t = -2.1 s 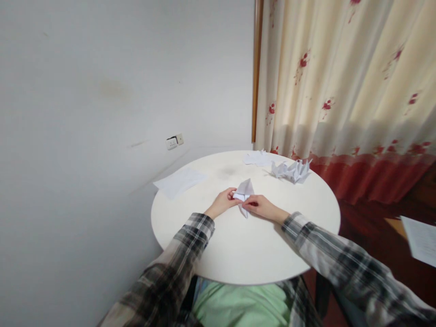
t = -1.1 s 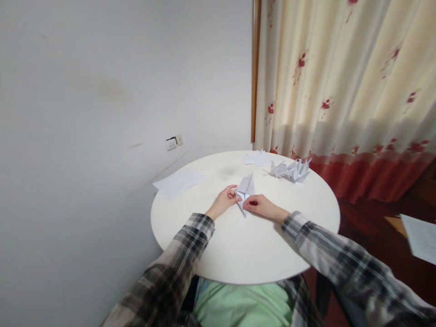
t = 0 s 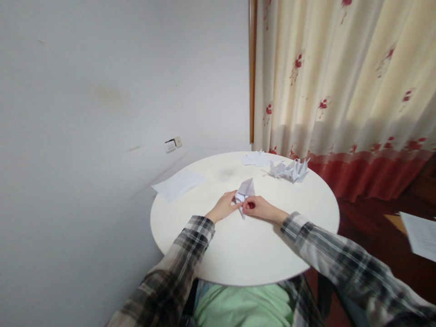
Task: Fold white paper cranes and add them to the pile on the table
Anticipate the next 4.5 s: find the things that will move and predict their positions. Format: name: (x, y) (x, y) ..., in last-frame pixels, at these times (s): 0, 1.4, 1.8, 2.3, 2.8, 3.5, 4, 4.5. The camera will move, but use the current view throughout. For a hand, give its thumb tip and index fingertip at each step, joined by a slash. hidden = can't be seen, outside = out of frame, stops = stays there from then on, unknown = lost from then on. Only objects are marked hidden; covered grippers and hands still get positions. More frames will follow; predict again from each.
left hand: (243, 204)/(242, 195) (239, 204)/(243, 202) (236, 198)/(240, 200) (236, 195)/(238, 197) (235, 190)/(237, 189) (238, 196)/(242, 190) (236, 194)/(241, 193) (235, 195)/(235, 189)
right hand: (245, 212)/(244, 211) (245, 211)/(243, 206) (245, 212)/(241, 205) (244, 211)/(239, 201) (243, 212)/(238, 202) stops

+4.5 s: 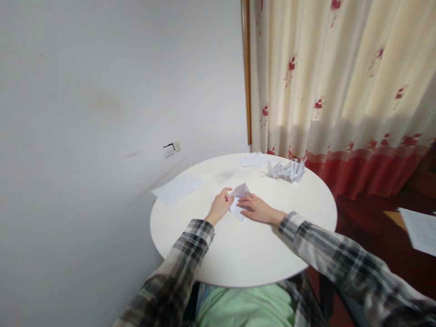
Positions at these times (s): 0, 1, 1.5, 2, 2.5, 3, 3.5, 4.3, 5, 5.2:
partly folded white paper crane: (238, 201) (241, 198) (241, 198) (240, 198) (242, 199) (244, 199) stops
left hand: (234, 197)/(234, 191) (235, 193)/(235, 190) (240, 204)/(237, 191) (243, 203)/(235, 190) (244, 203)/(239, 189) (237, 194)/(236, 185) (245, 208)/(245, 205) (247, 210)/(244, 204) (251, 218)/(245, 206) (251, 220)/(246, 206)
right hand: (242, 213)/(237, 206) (242, 213)/(238, 208) (242, 213)/(240, 206) (243, 213)/(239, 206) (244, 205)/(243, 206) (244, 204)/(245, 205) (247, 203)/(248, 203) stops

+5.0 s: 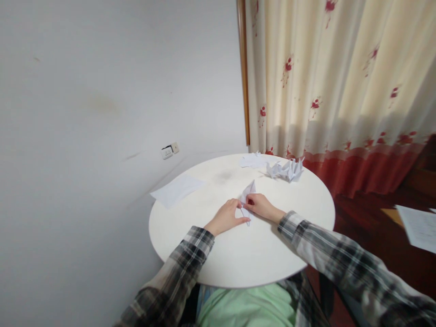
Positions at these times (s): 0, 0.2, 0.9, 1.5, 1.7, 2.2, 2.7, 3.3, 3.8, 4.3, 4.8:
left hand: (249, 221)/(243, 209) (250, 223)/(244, 209) (247, 218)/(243, 209) (246, 216)/(242, 208) (244, 212)/(240, 204) (244, 212)/(242, 196) stops

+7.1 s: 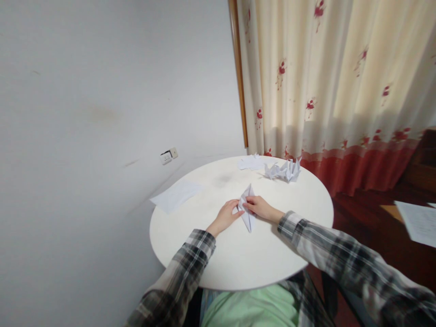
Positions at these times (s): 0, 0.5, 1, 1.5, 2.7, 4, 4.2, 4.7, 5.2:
left hand: (244, 212)/(243, 204) (244, 212)/(244, 204) (248, 216)/(245, 204) (249, 220)/(245, 204) (240, 209)/(239, 208) stops
right hand: (244, 204)/(248, 210) (248, 205)/(248, 206) (248, 206)/(248, 205) (248, 206)/(248, 205) (246, 208)/(248, 208) (246, 209)/(249, 209) (244, 212)/(247, 212) (246, 210)/(249, 207) (248, 207)/(246, 194)

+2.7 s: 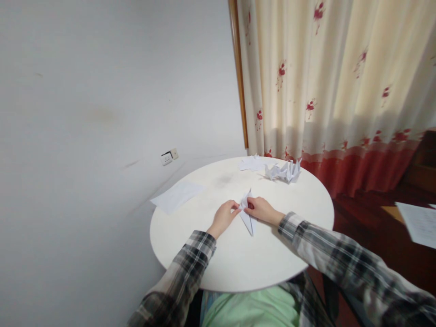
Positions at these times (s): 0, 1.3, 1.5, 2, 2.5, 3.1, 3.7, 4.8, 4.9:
right hand: (246, 209)/(249, 209) (246, 210)/(249, 211) (244, 213)/(248, 213) (247, 211)/(249, 208) (249, 209)/(246, 195) (247, 214)/(242, 202) (248, 212)/(242, 209) stops

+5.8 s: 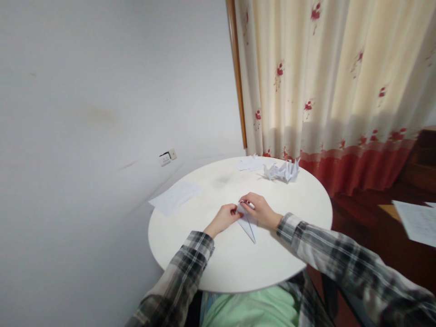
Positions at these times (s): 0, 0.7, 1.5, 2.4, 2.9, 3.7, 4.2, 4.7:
left hand: (241, 215)/(239, 217) (241, 215)/(239, 218) (241, 215)/(239, 217) (244, 214)/(240, 214) (239, 213)/(238, 210) (240, 207)/(242, 208) (240, 205)/(242, 206) (239, 204)/(240, 204)
right hand: (243, 204)/(240, 205) (244, 203)/(242, 205) (245, 201)/(244, 206) (242, 211)/(245, 211) (243, 210)/(245, 209) (241, 211)/(243, 211) (242, 211)/(244, 210) (239, 212)/(242, 216)

